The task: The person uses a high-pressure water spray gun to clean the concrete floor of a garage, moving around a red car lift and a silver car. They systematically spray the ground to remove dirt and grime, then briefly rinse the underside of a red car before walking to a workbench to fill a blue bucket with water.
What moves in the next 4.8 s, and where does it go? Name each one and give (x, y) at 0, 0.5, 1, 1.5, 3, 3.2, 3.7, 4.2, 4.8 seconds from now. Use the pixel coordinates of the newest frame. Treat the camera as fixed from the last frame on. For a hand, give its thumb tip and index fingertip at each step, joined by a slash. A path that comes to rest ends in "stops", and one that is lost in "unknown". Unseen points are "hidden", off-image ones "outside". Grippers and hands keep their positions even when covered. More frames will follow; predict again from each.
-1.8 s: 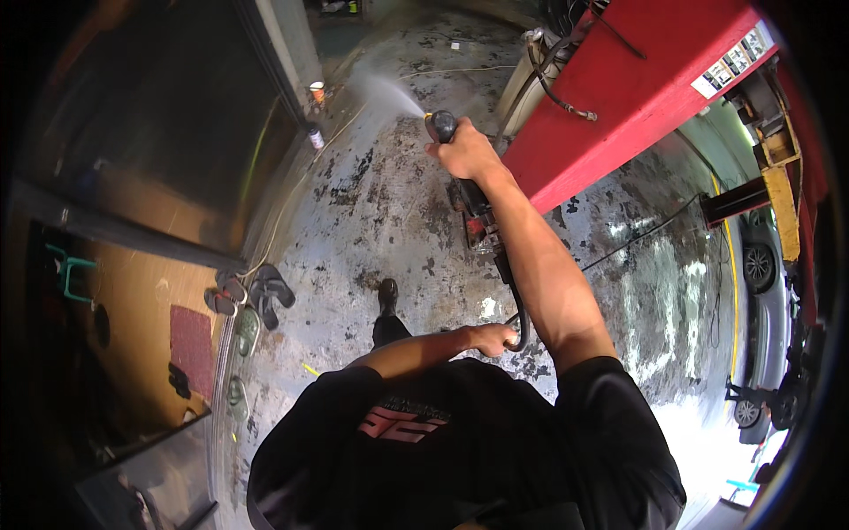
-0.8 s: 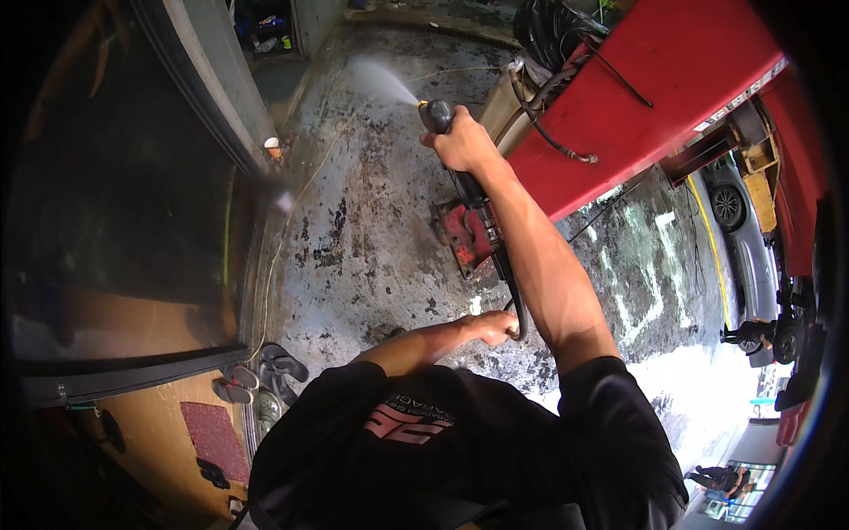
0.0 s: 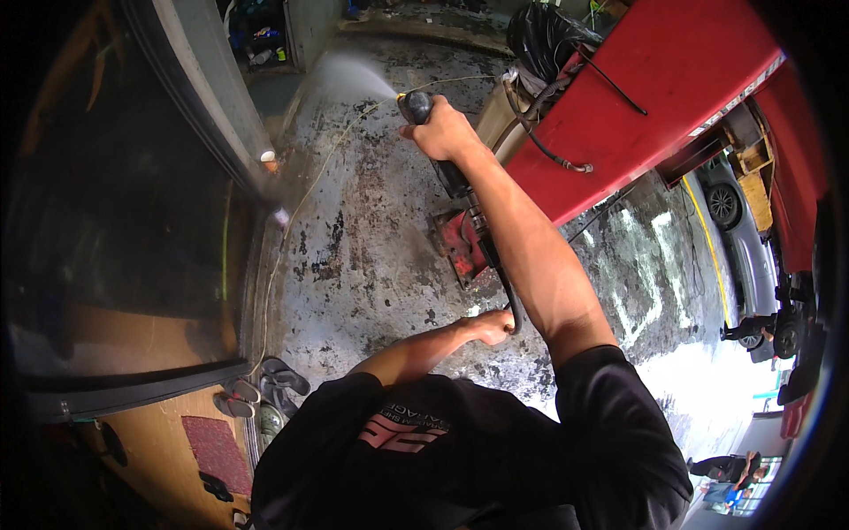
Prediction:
black and red pressure spray gun: (426, 129) (478, 164) (504, 354) (572, 427) (646, 463) (662, 446) (681, 410) (691, 402) (636, 490)
black pressure washer hose: (516, 322) (523, 359) (531, 360) (586, 380) (587, 463) (597, 462) (622, 439) (628, 433) (616, 477)
left hand: (500, 333)/(504, 335) (500, 356)/(504, 355) (491, 426)/(500, 424) (525, 475)/(528, 471) (590, 439)/(589, 438) (596, 442)/(595, 439) (615, 424)/(614, 422) (622, 421)/(618, 419) (620, 466)/(619, 465)
right hand: (402, 131)/(434, 108) (456, 164)/(479, 155) (490, 353)/(505, 347) (565, 421)/(569, 431) (651, 455)/(645, 458) (665, 439)/(660, 442) (681, 406)/(679, 408) (692, 399)/(688, 402) (641, 483)/(636, 486)

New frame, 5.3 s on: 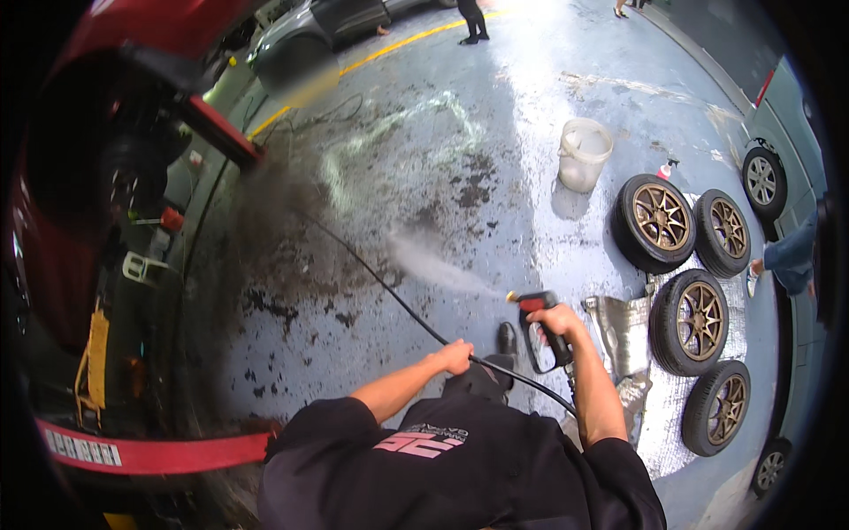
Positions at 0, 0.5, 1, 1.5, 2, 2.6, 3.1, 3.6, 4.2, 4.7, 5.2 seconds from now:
black and red pressure spray gun: (541, 323) (566, 216) (541, 148) (504, 84) (478, 58) (480, 30) (453, 17) (427, 17) (402, 17) (387, 18) (369, 21)
black pressure washer hose: (501, 370) (516, 284) (537, 211) (528, 137) (501, 100) (499, 56) (474, 46) (445, 39) (419, 32) (400, 30) (383, 32)
left hand: (463, 361)/(469, 355) (483, 284)/(488, 278) (515, 217)/(518, 214) (505, 144)/(506, 145) (483, 107)/(483, 108) (485, 62)/(484, 63) (460, 52)/(459, 52) (436, 44)/(435, 45) (411, 36)/(410, 39) (392, 36)/(391, 38) (376, 37)/(376, 39)
right hand: (530, 318)/(535, 324) (556, 210)/(559, 215) (535, 147)/(540, 151) (502, 84)/(507, 88) (475, 58)/(478, 61) (476, 30)/(480, 32) (448, 16)/(450, 19) (423, 16)/(426, 18) (399, 18)/(401, 19) (383, 19)/(386, 19) (366, 22)/(368, 23)

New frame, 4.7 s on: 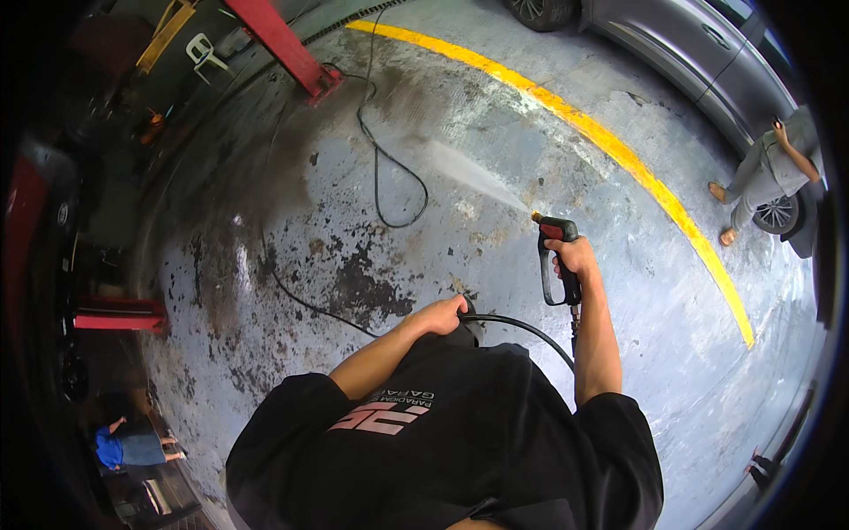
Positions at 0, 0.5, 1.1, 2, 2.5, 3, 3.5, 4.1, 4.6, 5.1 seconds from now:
black and red pressure spray gun: (557, 252) (548, 174) (564, 91) (469, 22) outside outside (450, 21) (436, 62) (421, 104) (359, 130)
black pressure washer hose: (501, 319) (511, 247) (539, 153) (464, 72) (454, 43) (472, 25) (462, 57) (472, 108) (470, 145) (442, 189)
left hand: (454, 319)/(462, 307) (466, 252)/(474, 242) (498, 160)/(501, 153) (433, 85)/(437, 82) (428, 58)/(432, 55) (455, 40)/(455, 40) (441, 72)/(443, 71) (446, 121)/(451, 118) (444, 161)/(446, 158) (418, 219)/(418, 212)
right hand: (547, 243)/(552, 248) (538, 169)/(542, 173) (553, 87)/(557, 91) (460, 21)/(470, 24) outside/(460, 2) outside (445, 23)/(448, 22) (442, 63)/(445, 60) (433, 109)/(422, 97) (374, 133)/(360, 121)

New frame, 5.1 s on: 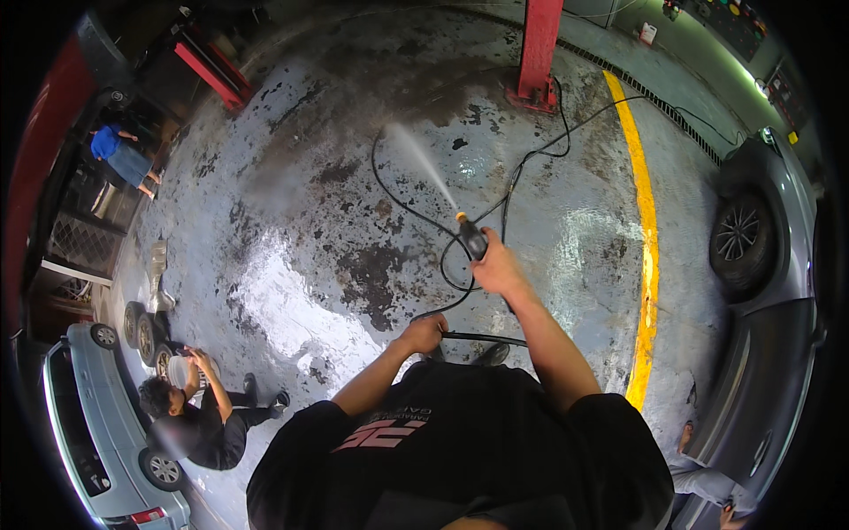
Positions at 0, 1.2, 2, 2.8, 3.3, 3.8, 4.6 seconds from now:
black and red pressure spray gun: (474, 241) (516, 127) (529, 71) (438, 104) (421, 88) (478, 58) (511, 53)
black pressure washer hose: (475, 337) (488, 249) (514, 183) (488, 196) (471, 200) (488, 179) (493, 184)
left hand: (434, 334)/(442, 328) (437, 265)/(443, 262) (474, 216)/(480, 214) (455, 231)/(460, 228) (438, 243)/(443, 240) (454, 219)/(458, 217) (459, 224)/(464, 223)
right hand: (478, 262)/(485, 232) (516, 142)/(523, 129) (530, 82)/(537, 74) (452, 111)/(450, 106) (429, 96)/(431, 89) (482, 68)/(487, 62) (513, 62)/(521, 56)

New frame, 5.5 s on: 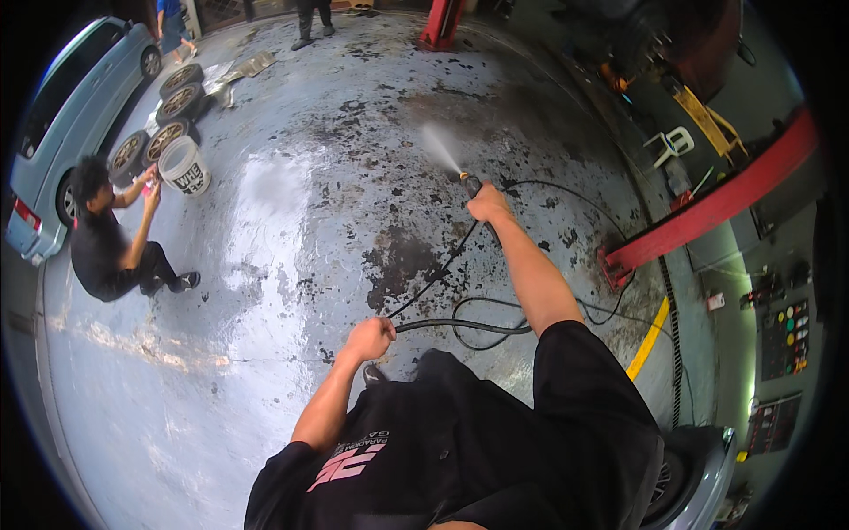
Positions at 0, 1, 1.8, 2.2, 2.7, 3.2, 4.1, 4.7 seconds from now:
black and red pressure spray gun: (474, 188) (434, 103) (377, 75) (354, 53) (345, 31) (350, 31) (369, 12) (383, 13)
black pressure washer hose: (431, 322) (353, 235) (268, 156) (266, 118) (257, 86) (264, 65) (297, 33) (327, 18)
left hand: (386, 335)/(392, 337) (311, 251)/(317, 253) (241, 170)/(244, 173) (244, 129)/(247, 131) (237, 96)/(240, 98) (248, 71)/(250, 73) (285, 35)/(286, 37) (319, 17)/(319, 18)
right hand: (479, 205)/(484, 189) (421, 105)/(438, 99) (367, 72)/(387, 66) (345, 53)/(363, 45) (337, 33)/(352, 27) (343, 32)/(354, 34) (368, 12)/(367, 14) (387, 11)/(385, 14)

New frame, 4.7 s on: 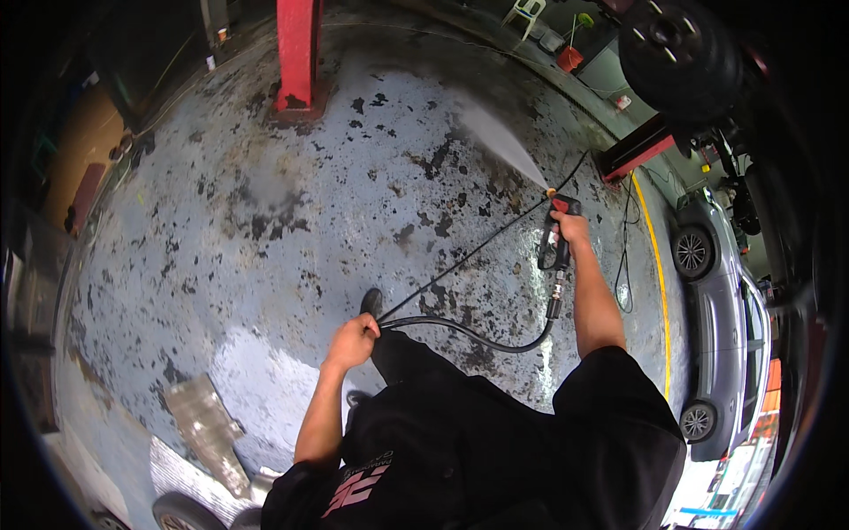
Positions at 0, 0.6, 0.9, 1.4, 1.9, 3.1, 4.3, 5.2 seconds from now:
black and red pressure spray gun: (558, 225) (519, 149) (483, 109) (513, 114) (546, 101) (475, 51) (520, 67) (441, 28)
black pressure washer hose: (422, 319) (398, 196) (382, 158) (384, 119) (420, 92) (401, 90) (418, 62) (413, 45)
left hand: (368, 332)/(374, 333) (352, 195)/(356, 199) (341, 151)/(344, 156) (347, 111)/(349, 117) (385, 87)/(388, 91) (367, 87)/(371, 91) (399, 69)/(400, 68) (393, 46)/(396, 48)
right hand: (551, 213)/(553, 220) (510, 142)/(514, 147) (472, 103)/(479, 112) (507, 106)/(510, 113) (543, 93)/(545, 100) (466, 48)/(472, 54) (515, 60)/(519, 66) (437, 28)/(441, 30)

